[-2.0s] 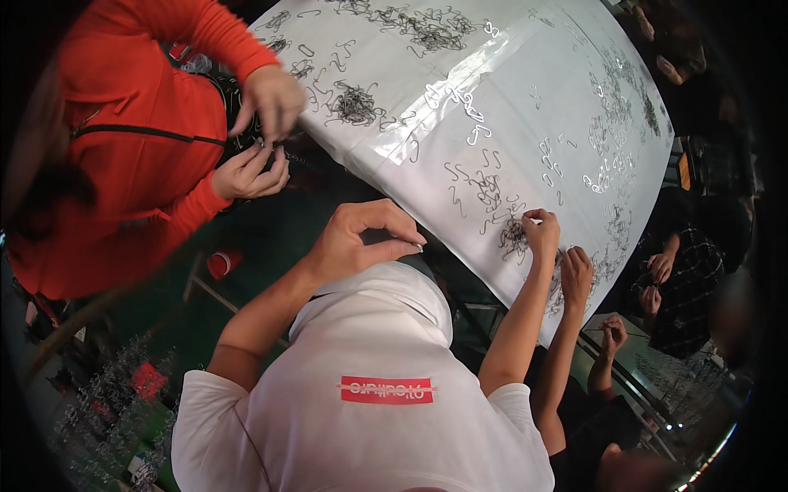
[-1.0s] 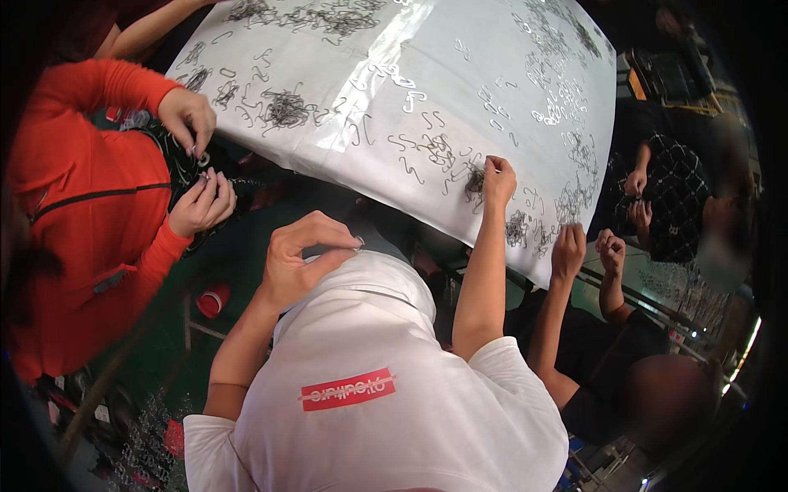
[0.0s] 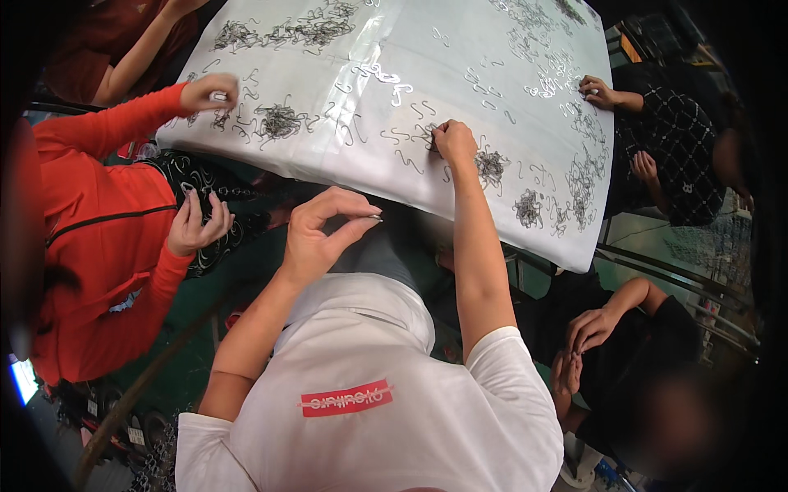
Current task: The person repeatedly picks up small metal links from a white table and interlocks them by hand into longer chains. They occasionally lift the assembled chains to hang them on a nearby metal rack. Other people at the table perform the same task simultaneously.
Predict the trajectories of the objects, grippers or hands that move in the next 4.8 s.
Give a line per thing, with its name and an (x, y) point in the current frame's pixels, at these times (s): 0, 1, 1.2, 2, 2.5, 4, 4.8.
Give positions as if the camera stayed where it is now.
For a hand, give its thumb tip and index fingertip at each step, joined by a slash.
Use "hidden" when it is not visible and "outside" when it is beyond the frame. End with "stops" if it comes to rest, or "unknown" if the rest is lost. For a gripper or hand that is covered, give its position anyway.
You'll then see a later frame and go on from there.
chain of metal S-hooks: (376, 219) (397, 183) (408, 161) (469, 142) (498, 134) (406, 71) (443, 71)
small metal S-hook: hidden (446, 132) (444, 145) (473, 137) hidden hidden hidden
left hand: (370, 224)/(374, 212) (386, 189)/(391, 177) (399, 167)/(406, 156) (449, 148)/(452, 136) (393, 113)/(395, 99) (398, 73)/(402, 61) (400, 62)/(401, 54)
right hand: (438, 129)/(441, 133) (443, 136)/(444, 134) (449, 147)/(445, 143) (476, 148)/(483, 145) (508, 139)/(515, 138) (419, 128)/(424, 130) (474, 57)/(470, 56)

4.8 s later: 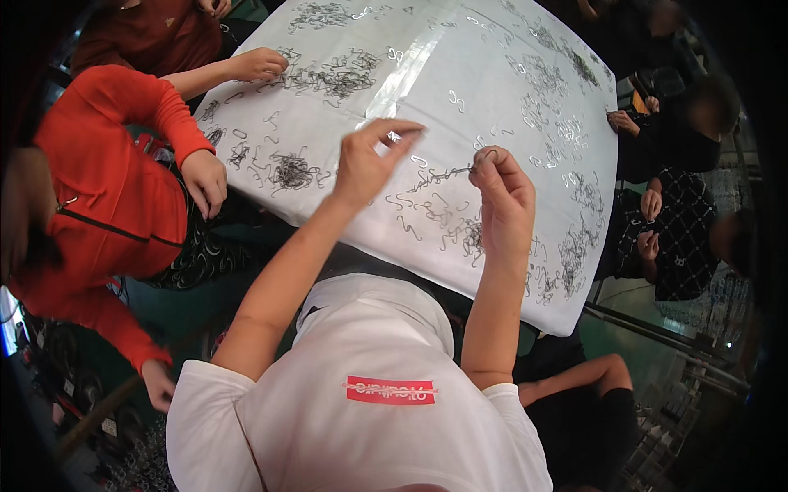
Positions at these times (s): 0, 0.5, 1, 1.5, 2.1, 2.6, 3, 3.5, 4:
chain of metal S-hooks: (448, 173) (493, 190) (481, 198) (474, 228) (464, 225) (468, 231) (483, 253) (402, 302) (380, 308)
small metal S-hook: hidden hidden hidden (393, 121) (472, 198) (489, 220) hidden hidden hidden
left hand: (412, 142)/(414, 134) (395, 149)/(399, 142) (389, 137)/(394, 131) (392, 120)/(390, 119) (468, 199)/(474, 189) (488, 223)/(491, 208) (488, 243)/(496, 227) (390, 300)/(394, 293) (380, 327)/(379, 322)
right hand: (480, 162)/(477, 159) (510, 184)/(510, 182) (484, 197)/(481, 195) (479, 225)/(475, 220) (470, 224)/(472, 222) (470, 237)/(474, 235) (487, 239)/(494, 230) (434, 205)/(433, 203) (426, 187)/(429, 186)

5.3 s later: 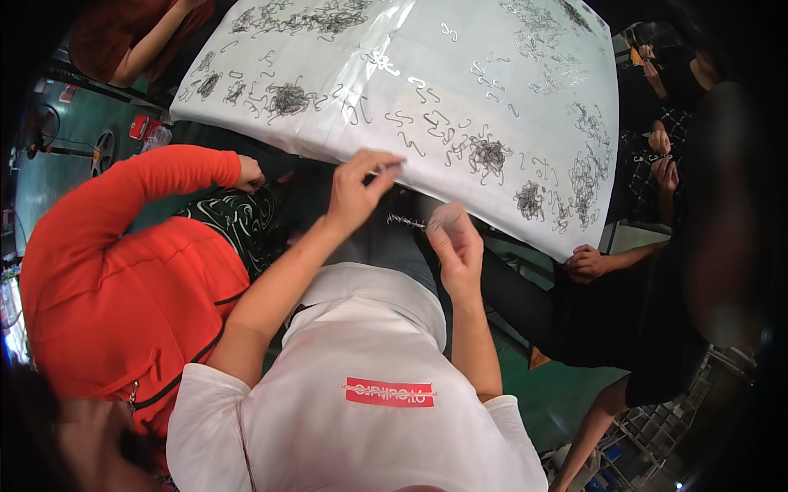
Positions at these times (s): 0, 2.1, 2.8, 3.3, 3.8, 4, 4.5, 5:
chain of metal S-hooks: (408, 223) hidden (389, 194) (374, 183) (365, 182) (364, 185) (376, 193) (389, 201)
left hand: (396, 172)/(399, 159) (397, 225)/(406, 215) (396, 223)/(404, 213) (398, 216)/(403, 204) (385, 219)/(387, 207) (379, 222)/(384, 210) (380, 232)/(387, 220) (386, 238)/(394, 229)
right hand: (429, 226)/(432, 228) (443, 164)/(445, 161) (447, 135)/(450, 134) (409, 116)/(411, 120) (303, 106)/(310, 101) (386, 121)/(388, 115) (458, 142)/(462, 146) (459, 142)/(462, 146)

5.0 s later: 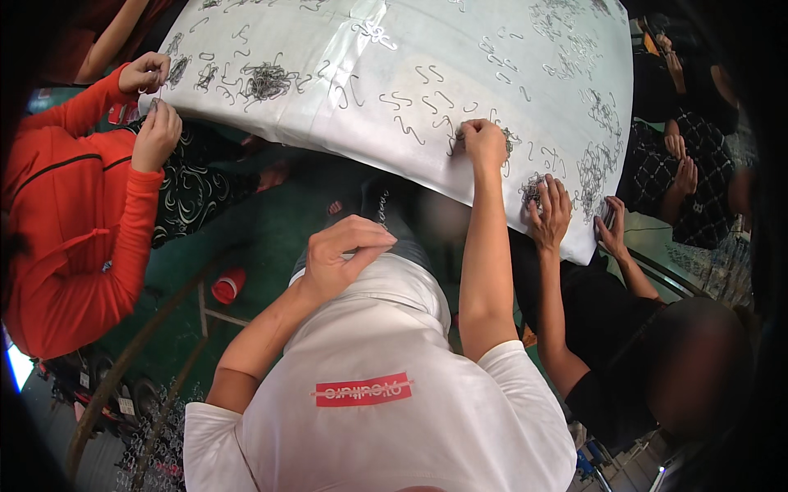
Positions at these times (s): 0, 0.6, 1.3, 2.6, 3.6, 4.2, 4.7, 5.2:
chain of metal S-hooks: (383, 207) (369, 208) (382, 197) (335, 201) hidden hidden (380, 201) (375, 198)
left hand: (380, 247)/(389, 240) (386, 243)/(396, 236) (389, 236)/(400, 229) (391, 231)/(392, 221) (381, 226)/(379, 217) (380, 228)/(383, 219) (387, 237)/(392, 229) (382, 237)/(387, 229)
right hand: (461, 124)/(465, 128) (476, 121)/(475, 117) (473, 108)/(478, 114) (451, 94)/(456, 100) (341, 65)/(345, 60) (489, 124)/(490, 124) (486, 136)/(487, 134) (450, 104)/(456, 107)

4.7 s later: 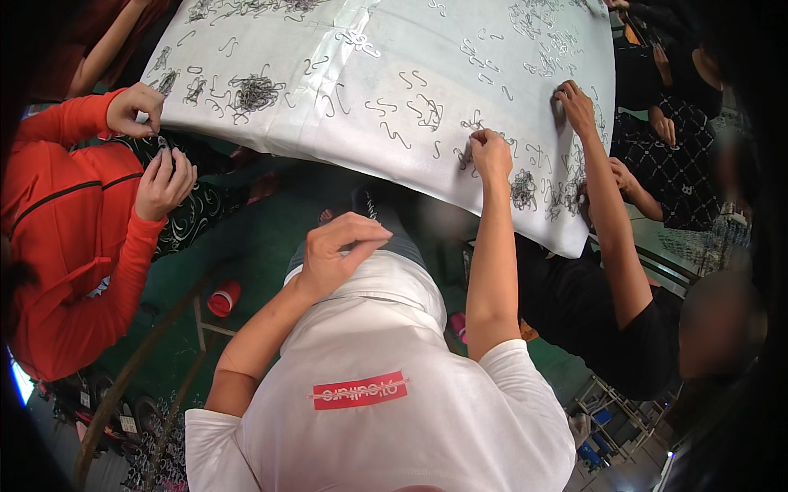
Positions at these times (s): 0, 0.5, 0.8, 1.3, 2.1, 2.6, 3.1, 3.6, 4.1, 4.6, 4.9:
chain of metal S-hooks: (371, 205) (366, 202) (363, 200) (348, 196) (325, 190) hidden hidden hidden hidden hidden hidden
left hand: (379, 240)/(384, 232) (375, 240)/(379, 232) (376, 237)/(380, 229) (377, 236)/(381, 227) (374, 222)/(378, 211) (371, 208)/(368, 196) (361, 196)/(355, 183) (368, 194)/(365, 182) unknown
right hand: (470, 136)/(472, 134) (434, 107)/(440, 110) (452, 105)/(454, 105) (455, 110)/(457, 111) (448, 89)/(451, 86) (372, 50)/(381, 54) (241, 24)/(252, 23) (245, 28)/(255, 26) (224, 20)/(234, 18) (229, 32)/(240, 30) (194, 63)/(192, 63)

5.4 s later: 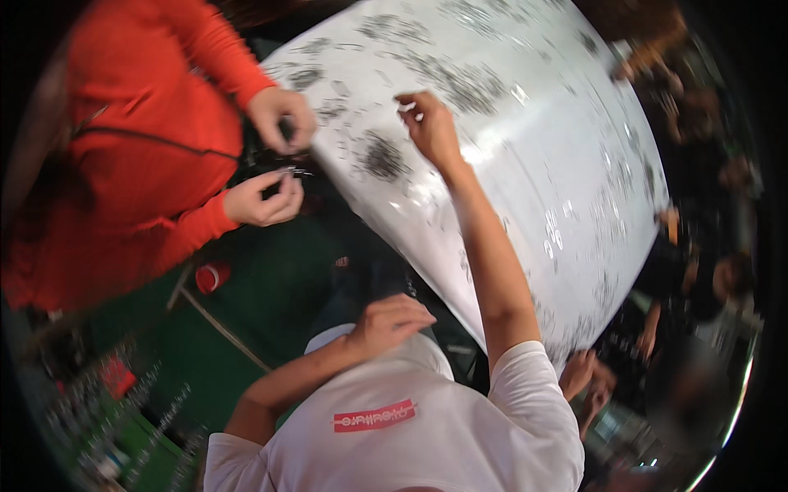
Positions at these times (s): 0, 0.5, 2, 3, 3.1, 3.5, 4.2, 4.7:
chain of metal S-hooks: hidden hidden (436, 337) (451, 362) (454, 360) (452, 345) (468, 337) (457, 347)
small metal S-hook: hidden hidden hidden hidden hidden hidden (530, 251) (457, 352)
left hand: (424, 323)/(429, 316) (406, 330)/(417, 329) (423, 342)/(435, 340) (442, 359)/(460, 346) (442, 358)/(460, 344) (485, 283)/(493, 277) (528, 252)/(530, 248) (463, 347)/(463, 341)
right hand: (401, 117)/(396, 104) (521, 290)/(532, 288) (501, 272)/(501, 274) (459, 362)/(458, 358) (460, 360)/(460, 357) (447, 358)/(452, 357) (460, 349)/(463, 348) (456, 344)/(460, 342)

